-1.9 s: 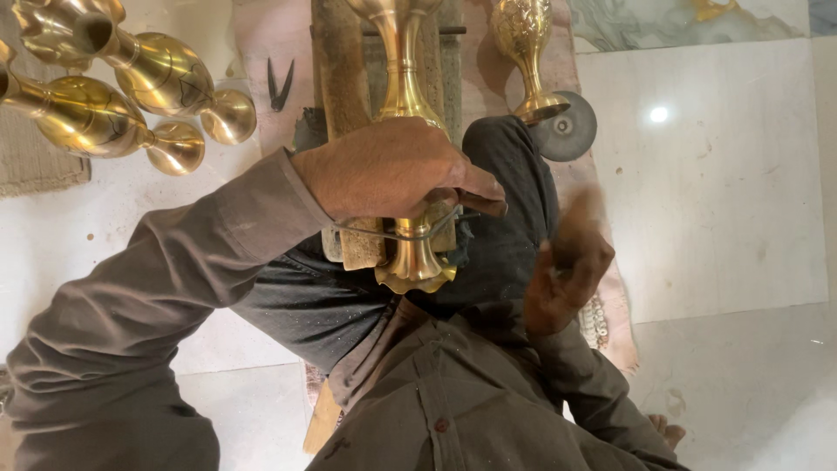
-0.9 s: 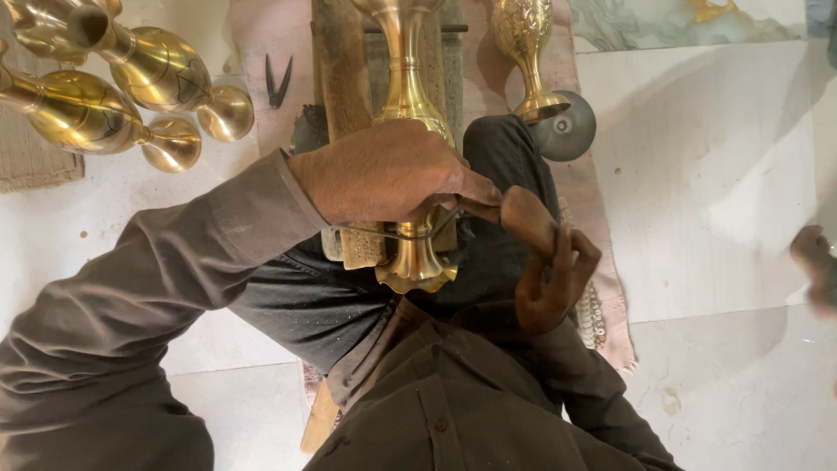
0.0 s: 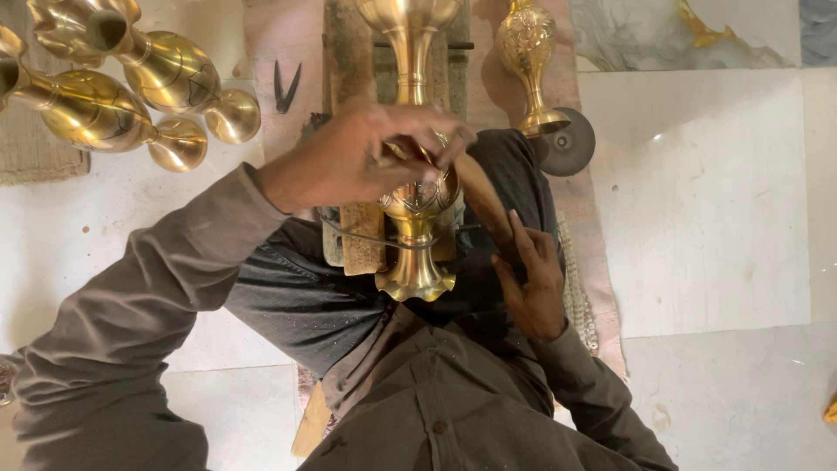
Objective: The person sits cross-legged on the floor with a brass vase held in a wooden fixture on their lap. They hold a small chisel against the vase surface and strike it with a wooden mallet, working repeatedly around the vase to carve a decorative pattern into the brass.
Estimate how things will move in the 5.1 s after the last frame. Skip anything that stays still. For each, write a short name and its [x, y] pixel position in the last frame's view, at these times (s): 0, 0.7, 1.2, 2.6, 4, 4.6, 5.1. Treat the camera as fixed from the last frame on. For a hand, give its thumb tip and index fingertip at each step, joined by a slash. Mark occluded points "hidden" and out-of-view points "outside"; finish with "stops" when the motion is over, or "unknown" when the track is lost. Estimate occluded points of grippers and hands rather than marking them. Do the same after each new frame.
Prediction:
wooden mallet stick: [494, 216] [508, 239] [578, 248] [542, 232] [637, 150] [548, 92] [536, 76]
small chisel with red band: [442, 157] [475, 200] [474, 202] [469, 199] [454, 172] [429, 151] [403, 159]
left hand: [430, 169]/[464, 123] [454, 199]/[508, 194] [448, 200]/[505, 197] [445, 191]/[504, 189] [441, 182]/[471, 146] [428, 165]/[432, 119] [411, 173]/[382, 129]
right hand: [495, 261]/[512, 214] [510, 267]/[523, 224] [546, 271]/[595, 252] [548, 269]/[570, 241] [595, 200]/[629, 160] [591, 113]/[557, 73] [562, 75]/[502, 52]

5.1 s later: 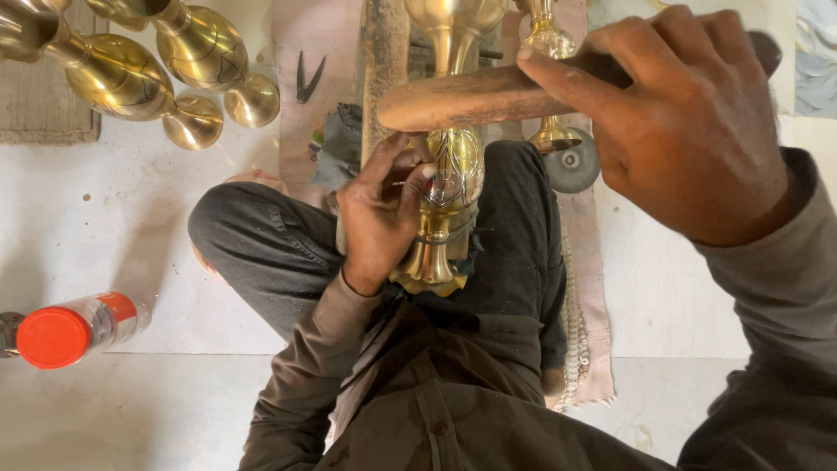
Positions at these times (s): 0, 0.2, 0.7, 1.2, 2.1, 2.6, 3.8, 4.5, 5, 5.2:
wooden mallet stick: [569, 86] [563, 82] [573, 100] [568, 100] [586, 104] [603, 107] [628, 215] [595, 262] [549, 240] [570, 254]
small chisel with red band: [422, 157] [415, 162] [407, 169] [417, 165] [434, 154] [448, 157] [492, 180] [487, 200] [486, 206] [486, 207]
left hand: [428, 172]/[406, 126] [420, 170]/[395, 135] [422, 182]/[393, 151] [431, 173]/[402, 141] [439, 169]/[424, 127] [443, 175]/[446, 121] [470, 183]/[526, 156] [464, 201]/[514, 190] [462, 205]/[514, 197] [464, 207]/[513, 200]
right hand: [593, 89]/[540, 60] [572, 82]/[516, 51] [560, 119]/[512, 72] [571, 106]/[529, 85] [599, 111]/[559, 73] [630, 154]/[653, 84] [578, 246]/[631, 215] [560, 268]/[614, 260] [544, 267]/[569, 245] [548, 265]/[563, 248]

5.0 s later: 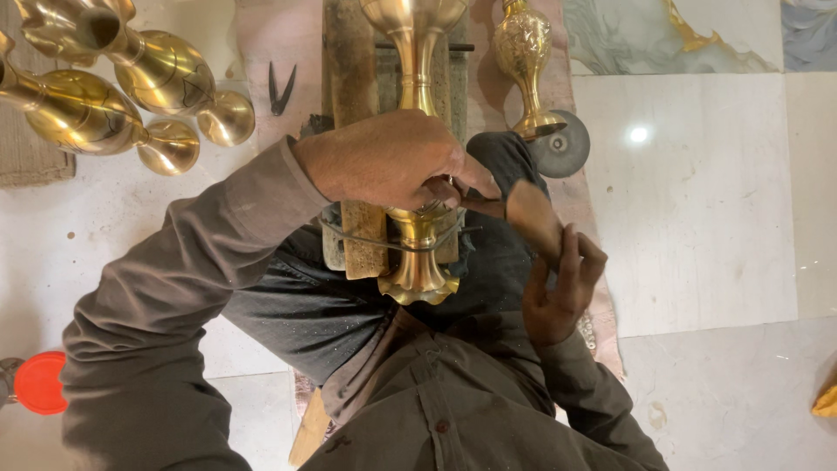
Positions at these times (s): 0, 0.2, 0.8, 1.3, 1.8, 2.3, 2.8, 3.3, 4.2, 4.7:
wooden mallet stick: [543, 229] [565, 241] [548, 235] [505, 214] [523, 171] [517, 154] [544, 83] [558, 85] [540, 117] [557, 111]
small chisel with red band: [473, 204] [473, 205] [454, 166] [351, 144] [420, 127] [430, 126] [434, 129] [439, 129] [446, 135] [448, 138]
left hand: [449, 206]/[500, 192] [450, 207]/[499, 196] [447, 173]/[484, 162] [356, 156]/[351, 123] [425, 146]/[424, 105] [432, 149]/[438, 98] [433, 150]/[445, 96] [438, 147]/[448, 95] [443, 151]/[459, 107] [437, 157]/[464, 106]
right hand: [540, 257]/[563, 233] [544, 254]/[558, 236] [539, 266]/[569, 228] [508, 259]/[525, 211] [540, 212]/[546, 157] [555, 186]/[540, 138] [589, 139]/[583, 60] [592, 144]/[591, 73] [588, 161]/[579, 102] [583, 162]/[593, 97]

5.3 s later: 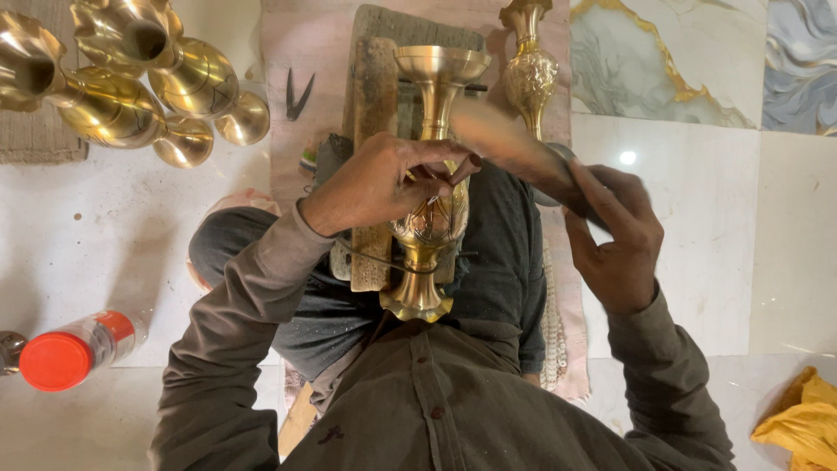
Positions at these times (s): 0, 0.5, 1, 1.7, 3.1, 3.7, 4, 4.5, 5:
wooden mallet stick: [540, 167] [564, 144] [521, 163] [504, 143] [533, 120] [506, 99] [510, 109] [502, 104] [508, 92]
small chisel with red band: [455, 177] [455, 177] [452, 181] [433, 179] [433, 151] stops
left hand: [442, 192]/[470, 154] [439, 190]/[468, 149] [439, 192]/[464, 156] [432, 192]/[437, 151] [438, 171]/[433, 112] [433, 167]/[422, 116] stops
right hand: [571, 208]/[576, 163] [564, 210]/[587, 157] [567, 207]/[558, 166] [559, 168]/[534, 132] [571, 146]/[559, 107] [565, 140]/[541, 82] [571, 130]/[538, 94] [572, 135]/[543, 88] [573, 139]/[556, 84]

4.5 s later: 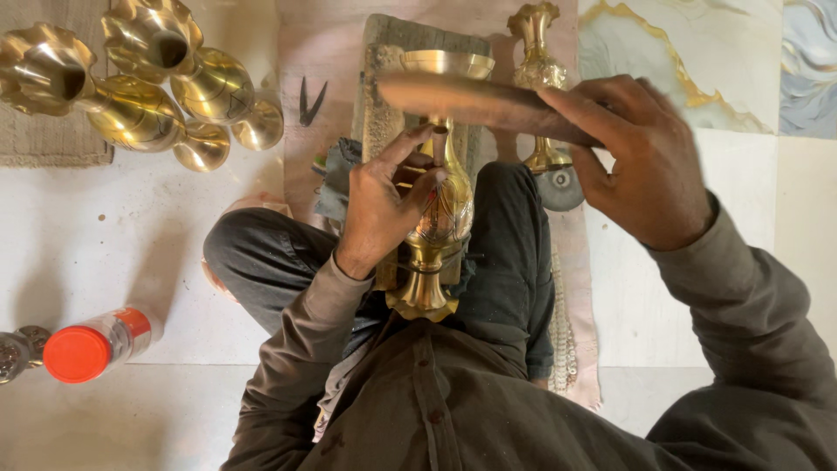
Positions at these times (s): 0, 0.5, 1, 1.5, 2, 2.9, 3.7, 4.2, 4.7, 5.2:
wooden mallet stick: [507, 107] [513, 95] [506, 122] [507, 114] [508, 114] [517, 143] [595, 167] [525, 177] [545, 124] [526, 148]
small chisel with red band: [438, 157] [437, 159] [440, 164] [437, 167] [433, 169] [437, 175] [472, 182] [441, 168] [444, 170] [453, 174]
left hand: [442, 173]/[434, 125] [438, 175]/[429, 124] [442, 177]/[436, 129] [439, 180]/[431, 136] [436, 186]/[429, 142] [442, 189]/[436, 151] [466, 193]/[486, 155] [439, 189]/[441, 134] [439, 187]/[449, 136] [444, 190]/[459, 146]
right hand: [578, 137]/[548, 91] [578, 141]/[559, 86] [576, 148]/[541, 108] [560, 144]/[547, 102] [565, 151]/[550, 105] [583, 159]/[547, 128] [590, 220]/[615, 180] [572, 209]/[546, 170] [580, 170]/[577, 113] [578, 181]/[563, 137]

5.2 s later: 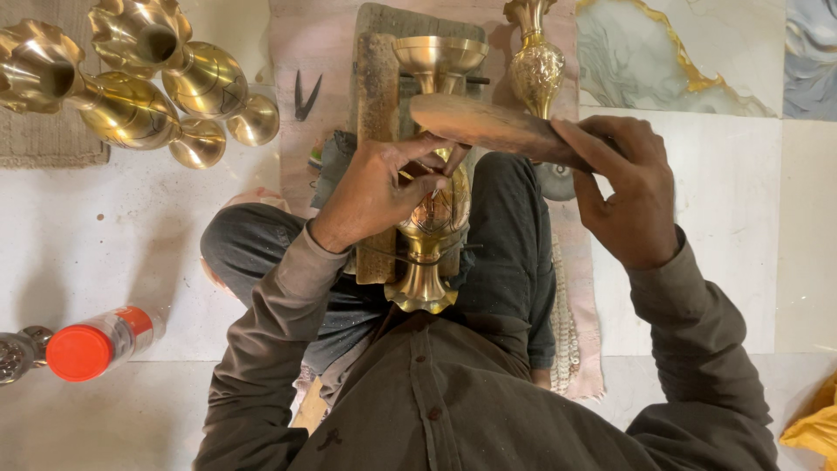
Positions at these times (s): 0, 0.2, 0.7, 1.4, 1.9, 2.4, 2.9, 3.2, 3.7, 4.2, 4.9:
wooden mallet stick: [523, 136] [524, 135] [524, 151] [508, 107] [504, 107] [520, 115] [531, 197] [492, 293] [457, 302] [439, 278] [417, 293]
small chisel with red band: [450, 165] [450, 163] [436, 160] [437, 158] [433, 165] [400, 161] [323, 220] [368, 251] [375, 247] [366, 246] [367, 240]
large engraved brass vase: [432, 186] [432, 186] [432, 186] [432, 186] [432, 186] [432, 186] [432, 186] [432, 186] [426, 182] [422, 172] [423, 168]
left hand: [442, 181]/[455, 136] [442, 182]/[453, 138] [438, 178]/[435, 121] [438, 175]/[437, 122] [438, 182]/[428, 132] [408, 163]/[400, 130] [333, 218]/[308, 201] [376, 259]/[342, 239] [389, 253]/[357, 233] [376, 246]/[344, 229] [373, 238]/[335, 223]
right hand: [577, 168]/[561, 124] [585, 174]/[563, 131] [579, 172]/[546, 136] [576, 122]/[537, 87] [568, 123]/[547, 86] [582, 143]/[564, 101] [514, 250]/[527, 219] [478, 296]/[500, 300] [450, 313]/[449, 284] [441, 287]/[449, 270] [445, 289]/[446, 279]

